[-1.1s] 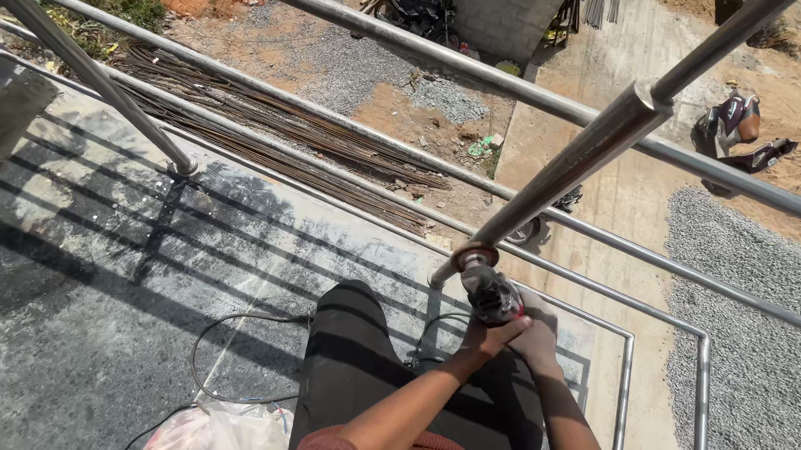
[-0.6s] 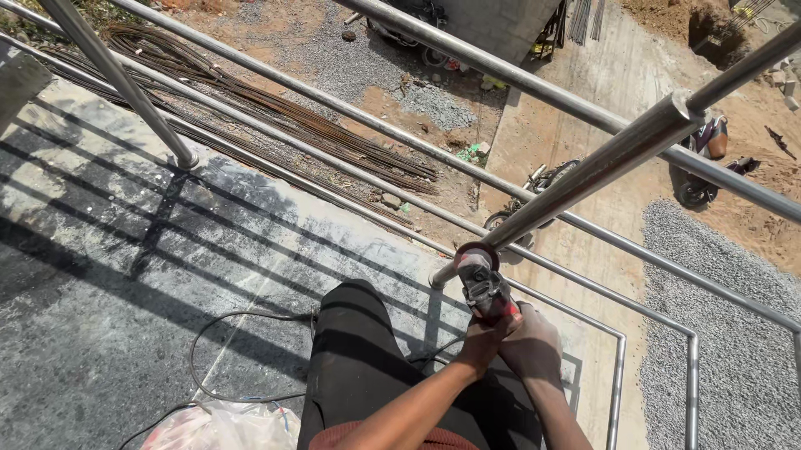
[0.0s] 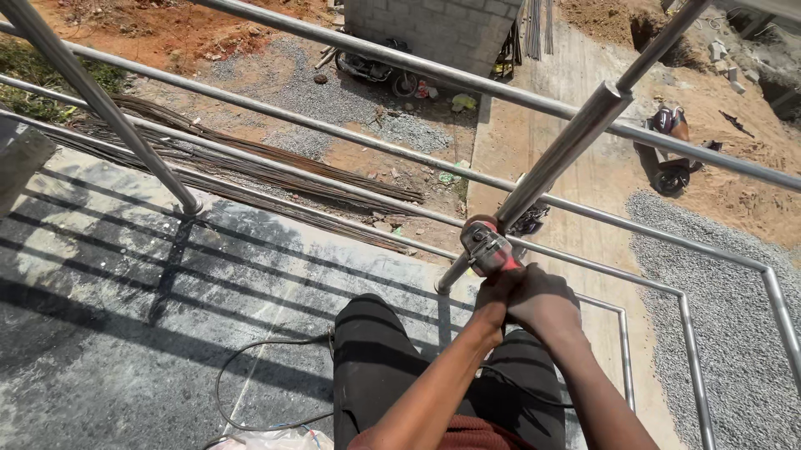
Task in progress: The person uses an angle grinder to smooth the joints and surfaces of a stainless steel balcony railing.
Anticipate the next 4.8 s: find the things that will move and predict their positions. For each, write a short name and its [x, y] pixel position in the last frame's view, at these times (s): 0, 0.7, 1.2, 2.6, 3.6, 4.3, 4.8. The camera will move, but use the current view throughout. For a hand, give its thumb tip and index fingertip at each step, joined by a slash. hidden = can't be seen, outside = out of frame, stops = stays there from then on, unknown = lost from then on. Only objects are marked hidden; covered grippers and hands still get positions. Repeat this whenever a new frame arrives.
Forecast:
red and grey angle grinder: [491, 252] [534, 197] [576, 174] [523, 224] [488, 277] [482, 261] [468, 257]
left hand: [525, 269]/[529, 263] [564, 241]/[562, 237] [609, 229]/[601, 223] [560, 264]/[536, 257] [523, 300]/[511, 297] [512, 280]/[500, 280] [494, 277]/[486, 274]
right hand: [513, 283]/[531, 274] [540, 257]/[556, 250] [570, 246]/[599, 237] [524, 276]/[532, 265] [504, 305]/[511, 300] [495, 285]/[499, 283] [478, 289]/[487, 281]

